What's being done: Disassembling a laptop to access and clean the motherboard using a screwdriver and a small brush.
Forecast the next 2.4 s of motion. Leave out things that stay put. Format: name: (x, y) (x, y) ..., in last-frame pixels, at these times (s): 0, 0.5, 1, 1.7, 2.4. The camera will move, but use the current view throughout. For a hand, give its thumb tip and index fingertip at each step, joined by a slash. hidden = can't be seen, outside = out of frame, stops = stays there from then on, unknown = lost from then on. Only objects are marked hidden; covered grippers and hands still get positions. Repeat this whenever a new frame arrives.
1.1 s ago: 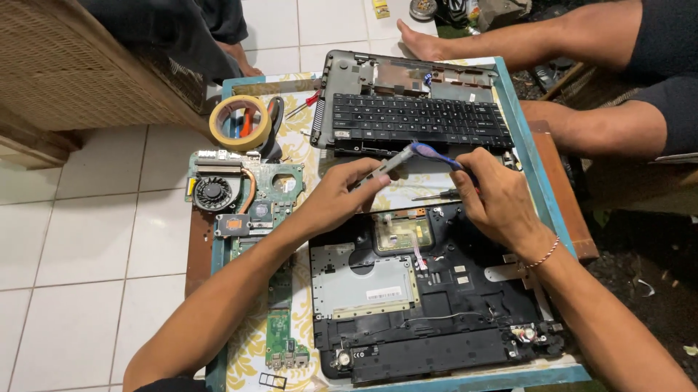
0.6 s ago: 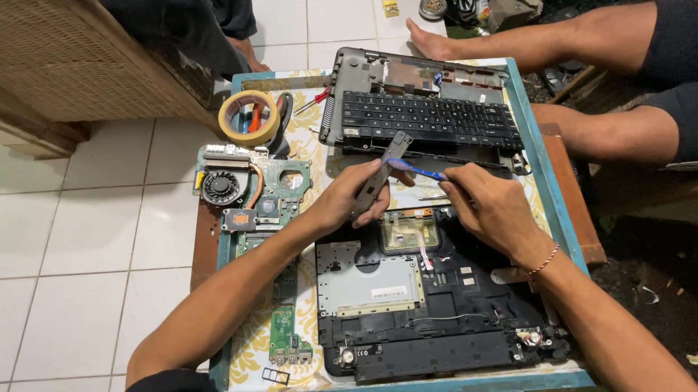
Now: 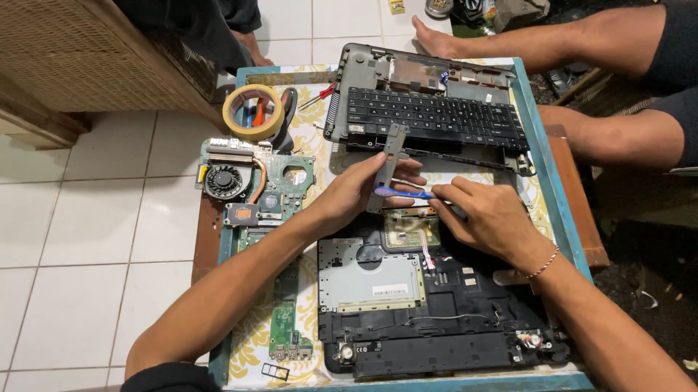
blue toothbrush: (410, 195) (410, 196) (412, 188) (417, 187) (438, 156)
gray metal bracket: (386, 168) (386, 172) (390, 178) (400, 182) (392, 172)
left hand: (384, 152)/(417, 164) (383, 155)/(417, 169) (385, 154)/(421, 176) (394, 166)/(419, 195) (385, 171)/(406, 177)
right hand: (439, 199)/(435, 193) (441, 199)/(437, 194) (445, 191)/(444, 187) (445, 191)/(441, 185) (458, 175)/(459, 168)

